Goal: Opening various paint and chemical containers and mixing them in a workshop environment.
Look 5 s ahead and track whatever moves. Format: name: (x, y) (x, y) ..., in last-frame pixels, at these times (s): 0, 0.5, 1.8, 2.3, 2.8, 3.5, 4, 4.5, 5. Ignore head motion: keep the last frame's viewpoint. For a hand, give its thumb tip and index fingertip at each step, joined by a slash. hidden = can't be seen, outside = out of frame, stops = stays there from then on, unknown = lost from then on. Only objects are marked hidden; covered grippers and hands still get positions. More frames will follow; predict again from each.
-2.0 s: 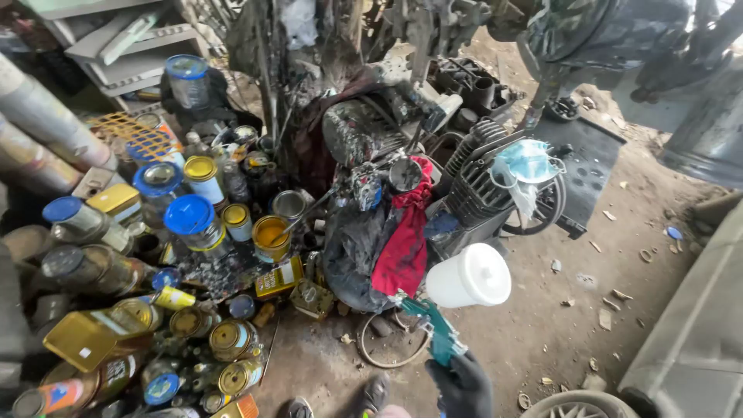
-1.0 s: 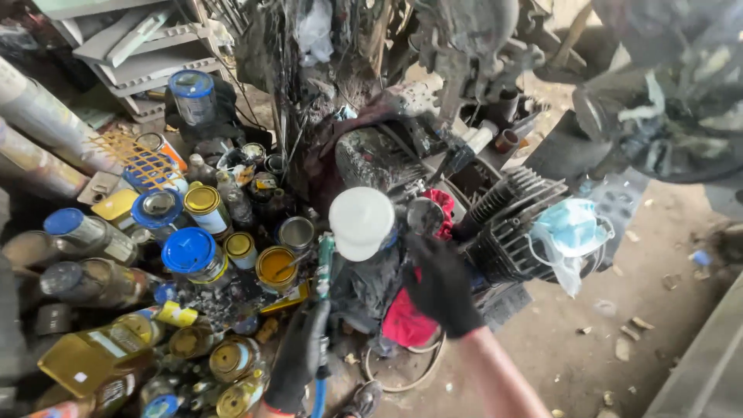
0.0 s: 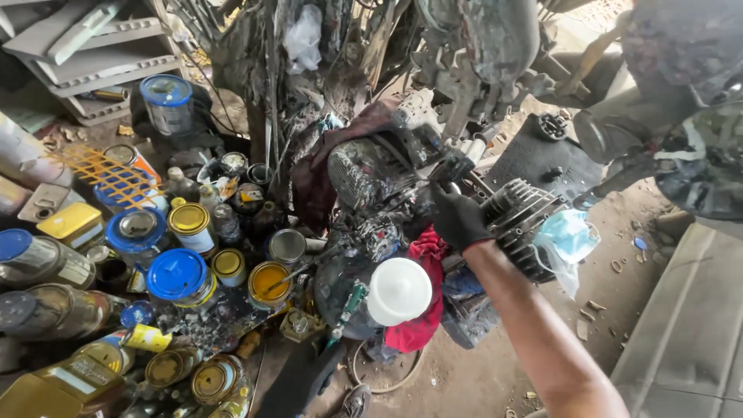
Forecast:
teal spray gun with white cup: (378, 300) (415, 277) (403, 222) (405, 200) (438, 227) (418, 241) (426, 239) stops
long thin stirring stick: (296, 273) (296, 273) hidden (256, 239) (280, 233) (272, 256) stops
green coiled air hose: hidden hidden hidden (270, 332) (296, 377) outside outside outside outside
left hand: outside/(331, 407) (380, 316)/(376, 322) (319, 256)/(311, 250) (258, 254)/(250, 254) (268, 266)/(262, 264) (394, 298)/(389, 285) (375, 309)/(369, 302) (268, 401)/(258, 395) (245, 408)/(236, 408)
right hand: (437, 208)/(429, 179) (444, 290)/(437, 229) (426, 230)/(428, 163) (423, 203)/(440, 150) (453, 228)/(456, 174) (446, 234)/(432, 194) unknown

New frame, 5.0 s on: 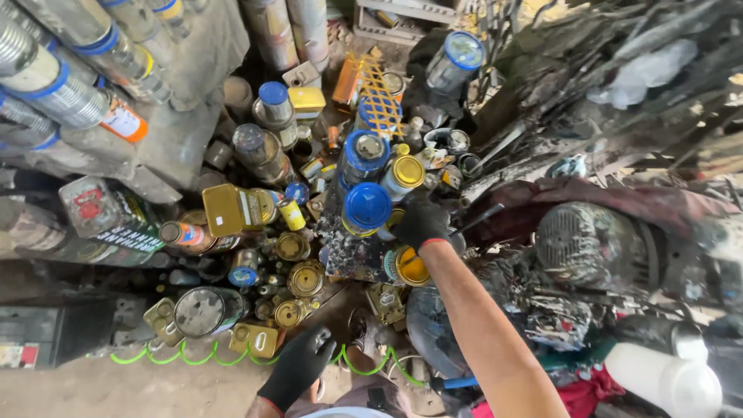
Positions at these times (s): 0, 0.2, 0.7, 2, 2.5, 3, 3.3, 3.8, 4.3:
long thin stirring stick: (434, 247) (434, 247) (434, 247) (471, 231) (479, 214) (440, 215) stops
small yellow can with gold lid: (395, 221) (392, 227) (387, 241) (362, 269) (367, 265) (371, 259) (371, 258) stops
open can of yellow paint: (410, 266) (410, 266) hidden (405, 267) (406, 232) (409, 226) stops
left hand: (333, 344)/(326, 337) (327, 345)/(320, 339) (353, 307)/(344, 293) (368, 283)/(361, 251) (374, 277)/(365, 244) (379, 271)/(374, 241) (379, 272)/(374, 240) (366, 265)/(369, 243) (369, 271)/(372, 235)
right hand: (393, 229)/(411, 217) (386, 223)/(393, 218) (372, 251)/(402, 231) (416, 266)/(401, 238) (409, 246)/(409, 208) (395, 259)/(405, 232) (404, 293)/(414, 282) (475, 230)/(475, 228) (473, 220)/(476, 219)

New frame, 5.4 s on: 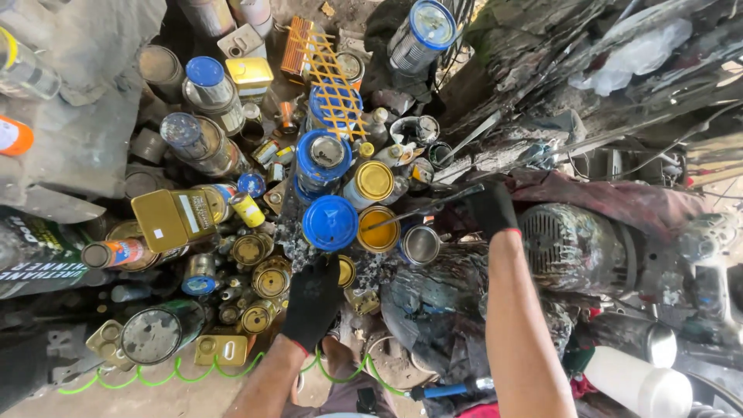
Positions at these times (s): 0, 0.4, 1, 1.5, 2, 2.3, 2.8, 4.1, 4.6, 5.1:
left hand: (334, 290)/(334, 256) (337, 292)/(334, 260) (343, 292)/(336, 261) (341, 283)/(336, 266) (343, 278)/(339, 271) (339, 280)/(331, 262) (337, 285)/(336, 254) (303, 335)/(293, 315) (275, 300)/(254, 274) (273, 294)/(264, 266)
right hand: (464, 192)/(462, 192) (481, 270)/(490, 268) (391, 311)/(397, 303) (390, 310)/(396, 304) (372, 306)/(374, 297) (374, 311)/(376, 299) (377, 313)/(377, 302) (377, 342)/(370, 337) unknown

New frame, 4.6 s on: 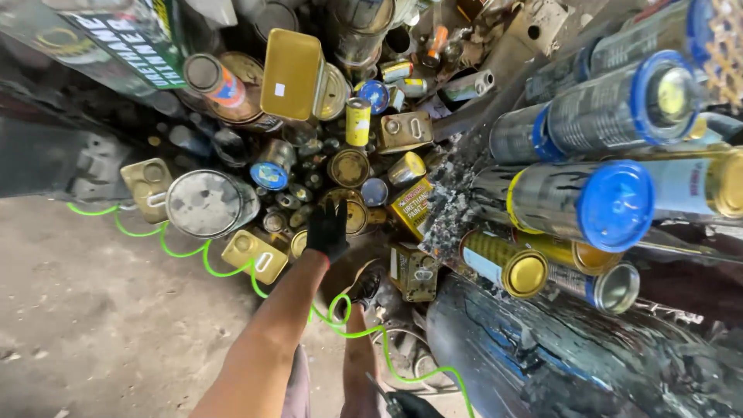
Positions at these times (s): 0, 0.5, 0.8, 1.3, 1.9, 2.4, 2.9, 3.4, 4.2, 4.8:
thin metal prying tool: hidden (392, 351) (384, 331) (381, 326) (384, 320) (380, 307) (390, 305) (382, 265) (412, 328) (391, 331)
yellow can of black paint with pale blue label: (347, 214) (347, 211) (348, 213) (355, 223) (349, 233) (347, 208) (345, 208) (350, 227) (371, 283) (355, 294)
round metal lid with black-stained underside: (347, 216) (346, 211) (339, 214) (333, 214) (343, 230) (345, 209) (345, 210) (344, 228) (360, 286) (348, 292)
left hand: (348, 242)/(341, 201) (344, 233)/(350, 198) (345, 238)/(334, 193) (347, 224)/(342, 208) (352, 247)/(344, 204) (347, 228)/(345, 189) (345, 240)/(335, 199) (351, 242)/(341, 203) (378, 329)/(385, 221) (351, 337)/(375, 238)

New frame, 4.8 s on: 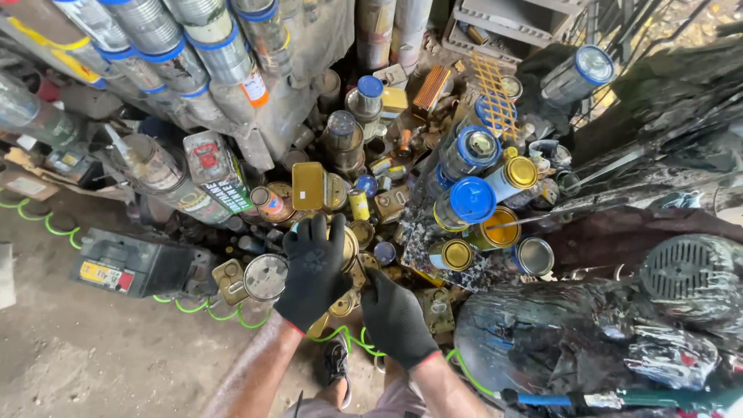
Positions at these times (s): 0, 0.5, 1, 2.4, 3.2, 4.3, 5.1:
yellow can of black paint with pale blue label: (340, 247) (338, 258) (352, 271) (360, 302) (336, 302) (279, 260) (277, 264)
round metal lid with black-stained underside: (338, 248) (335, 259) (335, 269) (303, 305) (274, 306) (153, 397) (205, 282)
left hand: (346, 274)/(339, 217) (348, 288)/(336, 225) (351, 299)/(338, 232) (314, 348)/(318, 255) (280, 338)/(280, 252) outside/(192, 257) (251, 328)/(205, 217)
right hand: (370, 291)/(369, 274) (371, 295)/(367, 280) (381, 300)/(367, 290) (365, 253)/(329, 261) (299, 307)/(296, 280) (294, 198)/(244, 203) (317, 213)/(275, 219)

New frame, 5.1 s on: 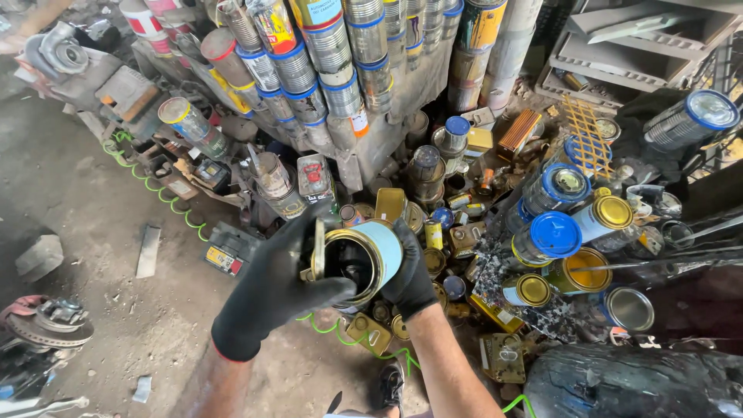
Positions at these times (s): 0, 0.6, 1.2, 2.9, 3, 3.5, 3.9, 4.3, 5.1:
thin metal prying tool: hidden hidden hidden hidden hidden (450, 306) (481, 305) (508, 288) (508, 281)
yellow can of black paint with pale blue label: (362, 260) (395, 273) (390, 319) (423, 290) (423, 290) hidden hidden hidden hidden
round metal lid with black-stained underside: (318, 252) (381, 271) (380, 321) (425, 292) (425, 292) hidden hidden hidden hidden
yellow-green can of clear liquid: hidden hidden (407, 298) hidden hidden (441, 274) (483, 282) (456, 295) (459, 317)
round gold lid with silver underside: hidden hidden (406, 298) hidden hidden (429, 280) (461, 281) (433, 291) (407, 300)
left hand: (348, 290)/(325, 204) (397, 293)/(362, 224) (399, 333)/(384, 274) (407, 328)/(401, 300) (409, 328)/(400, 298) (446, 303)/(427, 250) (468, 315)/(472, 243) (449, 328)/(442, 250) (409, 311)/(423, 265)
right hand: (402, 221)/(367, 222) (401, 269)/(395, 257) (405, 308)/(390, 309) unknown

